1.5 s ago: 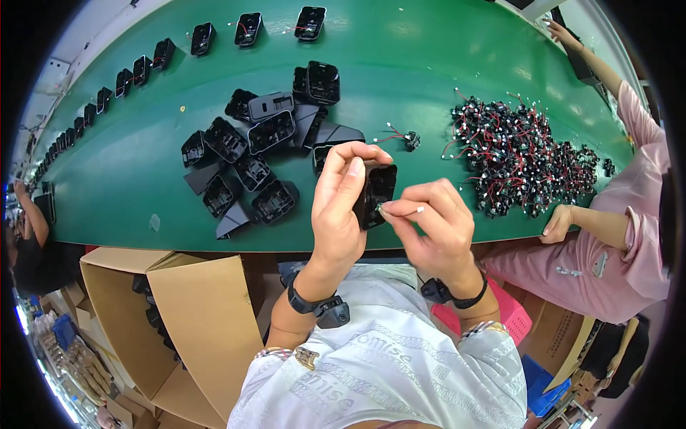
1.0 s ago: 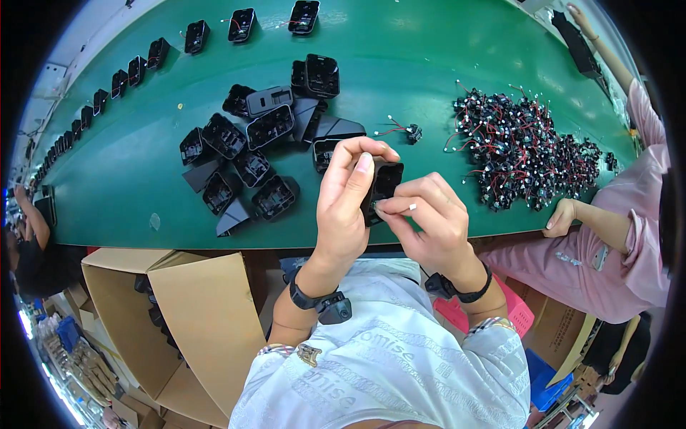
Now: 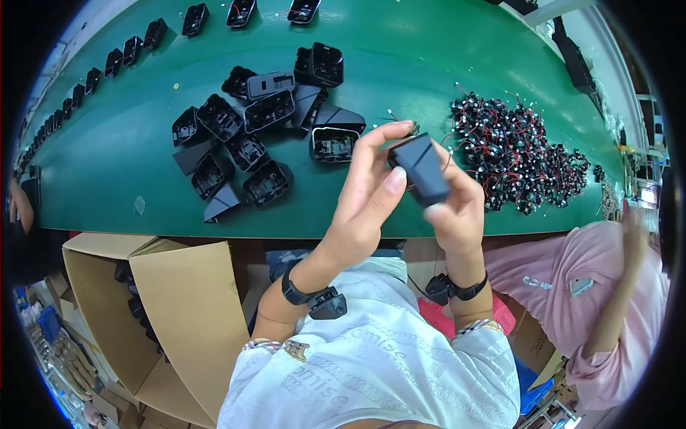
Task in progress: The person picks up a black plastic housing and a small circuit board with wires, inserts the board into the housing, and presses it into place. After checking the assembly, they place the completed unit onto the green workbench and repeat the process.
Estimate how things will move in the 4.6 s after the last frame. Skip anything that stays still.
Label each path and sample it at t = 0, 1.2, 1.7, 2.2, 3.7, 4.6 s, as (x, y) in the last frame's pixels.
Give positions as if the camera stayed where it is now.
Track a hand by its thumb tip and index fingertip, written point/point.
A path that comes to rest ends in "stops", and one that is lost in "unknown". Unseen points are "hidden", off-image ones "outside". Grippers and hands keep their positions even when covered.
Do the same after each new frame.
black plastic housing: (420, 169) (368, 5) (353, 1) stops
black plastic housing: (334, 145) (334, 145) (356, 143) (356, 164) (364, 178) (362, 179)
small circuit board with wires: (414, 128) (414, 128) (415, 136) (420, 145) (398, 176) (376, 197)
left hand: (393, 169)/(401, 127) (355, 168)/(362, 159) (370, 177)/(368, 163) (376, 191)/(369, 144) (389, 207)/(393, 162) (388, 209)/(369, 153)
right hand: (428, 210)/(415, 164) (376, 29)/(380, 12) (409, 154)/(412, 128) (421, 155)/(418, 127) (401, 192)/(399, 165) (378, 212)/(382, 198)

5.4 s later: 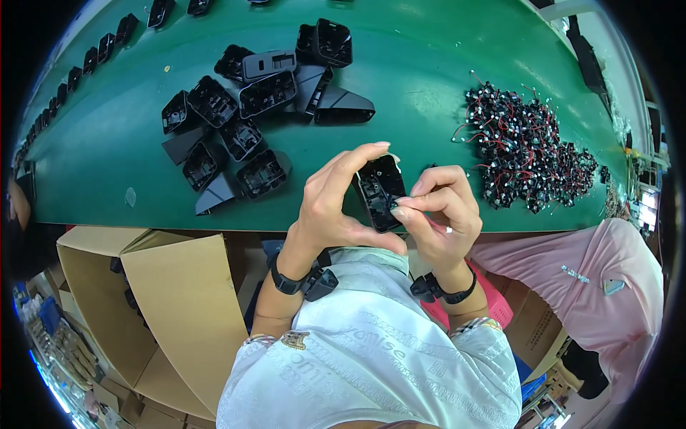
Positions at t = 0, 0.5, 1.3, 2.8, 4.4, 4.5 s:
black plastic housing: (382, 193) (380, 197) (381, 202) (375, 200) (415, 177) (414, 176)
small circuit board with wires: (396, 204) (384, 206) (383, 213) (372, 219) hidden hidden
left hand: (404, 253)/(380, 145) (399, 260)/(383, 150) (401, 258)/(393, 141) (388, 275)/(380, 148) (422, 218)/(414, 159) (421, 217)/(412, 158)
right hand: (390, 210)/(403, 203) (380, 211)/(388, 203) (401, 218)/(401, 207) (388, 226)/(391, 212) (438, 215)/(414, 179) (436, 214)/(412, 177)

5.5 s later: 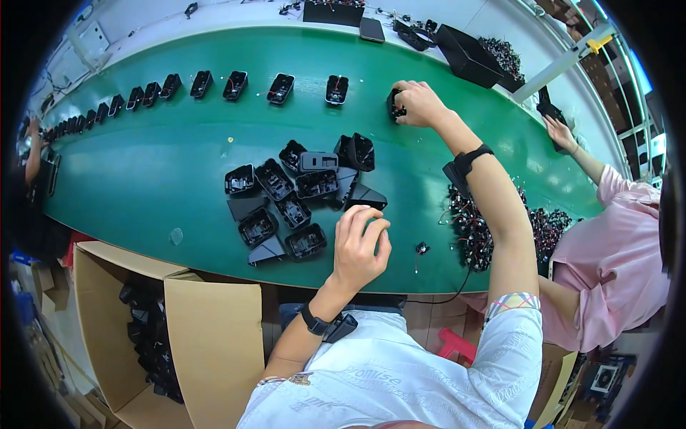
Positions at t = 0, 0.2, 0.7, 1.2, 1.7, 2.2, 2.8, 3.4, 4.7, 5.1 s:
black plastic housing: (396, 104) (392, 102) (364, 110) stops
black plastic housing: (367, 197) (367, 197) (367, 197) (377, 232) (379, 235) (381, 256) (384, 258) (383, 275) (391, 266) (401, 263)
small circuit board with wires: (422, 248) (422, 248) (422, 248) (433, 251) (427, 245) (420, 255) (385, 265) (387, 281) hidden hidden
left hand: (381, 233)/(384, 225) (380, 233)/(383, 226) (374, 222)/(358, 182) (374, 246)/(382, 212) (384, 251)/(388, 213) (382, 284)/(387, 228) (383, 277)/(385, 231) (395, 303)/(388, 245) (420, 295)/(400, 242) (426, 290)/(402, 238)
right hand: (402, 121)/(404, 110) (394, 120)/(397, 108) (431, 193)/(424, 183) (426, 256)/(428, 243) (429, 252)/(430, 246) (423, 260)/(427, 255) (392, 270)/(391, 266) (396, 285)/(394, 279) (398, 279)/(408, 267) (424, 281)/(416, 258)

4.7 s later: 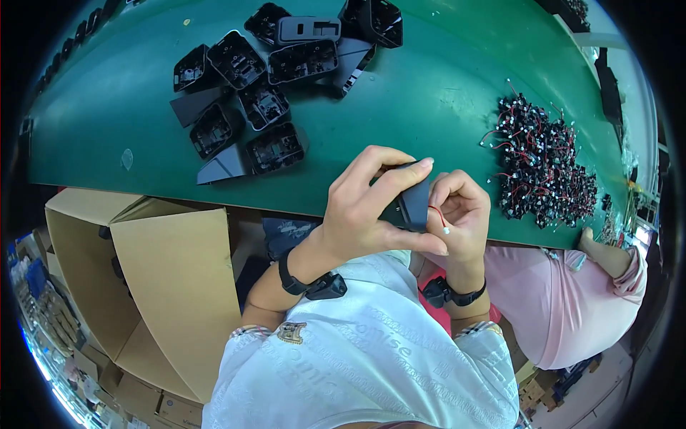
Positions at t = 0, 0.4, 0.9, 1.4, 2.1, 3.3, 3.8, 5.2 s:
black plastic housing: (407, 197) (422, 195) (428, 199) (427, 185) (419, 175) (415, 178) (424, 181) outside
left hand: (441, 248)/(427, 165) (450, 243)/(430, 159) (462, 246)/(440, 155) (429, 199)/(430, 149) (415, 185)/(416, 136) (422, 193)/(416, 139) (417, 197)/(436, 135) (386, 138)/(395, 127)
right hand: (414, 216)/(430, 202) (450, 229)/(443, 189) (454, 218)/(443, 185) (444, 199)/(435, 173) (435, 184)/(427, 164) (430, 190)/(426, 166) (432, 215)/(428, 179) (382, 67)/(363, 13)

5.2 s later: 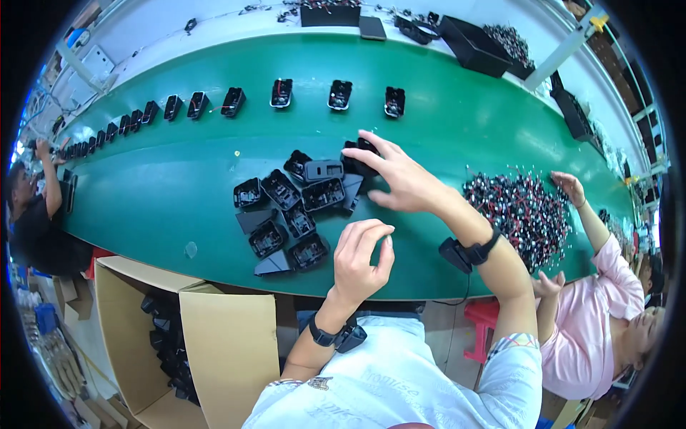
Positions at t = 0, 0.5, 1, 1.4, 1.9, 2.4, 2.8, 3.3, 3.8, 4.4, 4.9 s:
black plastic housing: (368, 157) (423, 241) (415, 265) (399, 259) (379, 254) (382, 256) (379, 260) (368, 258) (380, 256) (375, 257) (387, 255)
small circuit board with wires: hidden hidden hidden (409, 242) (407, 247) (402, 252) (402, 262) (393, 273) (407, 272) (376, 276) hidden
small tangle of wired circuit boards: hidden hidden hidden (452, 232) (430, 220) stops
left hand: (380, 235)/(382, 227) (398, 269)/(380, 216) (405, 254)/(409, 244) (383, 249)/(392, 237) (352, 243)/(375, 231) (362, 243)/(384, 234) (360, 244)/(385, 239) (355, 237)/(384, 240) (367, 242)/(389, 239) (363, 248)/(377, 240) (398, 262)/(397, 231)
right hand: (372, 186)/(353, 151) (402, 268)/(407, 224) (461, 232)/(466, 204) (455, 227)/(451, 215) (412, 260)/(409, 247) (410, 259)/(410, 244) (404, 273)/(407, 259) (398, 276)/(400, 267) (406, 276)/(409, 270) (381, 279)/(384, 273) (404, 267)/(403, 260)

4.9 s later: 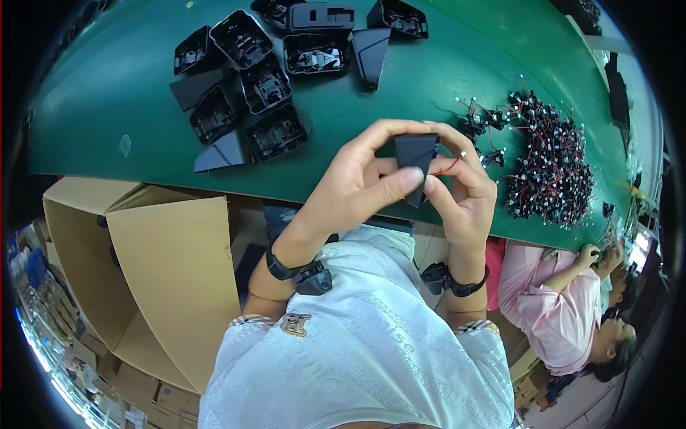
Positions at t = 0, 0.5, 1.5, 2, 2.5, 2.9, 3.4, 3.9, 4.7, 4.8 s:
black plastic housing: (415, 166) (437, 194) outside outside stops
black plastic housing: (371, 56) (371, 56) (371, 56) (365, 50) (430, 128) (436, 124) (435, 138) (427, 149) (426, 154) (418, 144)
small circuit board with wires: (476, 156) (476, 156) (476, 156) (476, 156) (472, 167) (473, 172) (479, 173) (457, 172) (437, 191) (459, 186)
left hand: (422, 176)/(424, 125) (463, 249)/(451, 129) (400, 117)/(416, 104) (393, 113)/(395, 74) (415, 149)/(428, 105) (417, 158)/(434, 107) (417, 165)/(444, 97) (428, 177)/(434, 92) (427, 184)/(436, 100) (425, 175)/(424, 96)
right hand: (420, 180)/(422, 170) (432, 241)/(437, 198) outside (487, 14)/outside (463, 176)/(475, 155) (470, 172)/(471, 150) (469, 181)/(480, 157) (445, 184)/(458, 177) (439, 185)/(452, 182) (459, 184)/(473, 185)

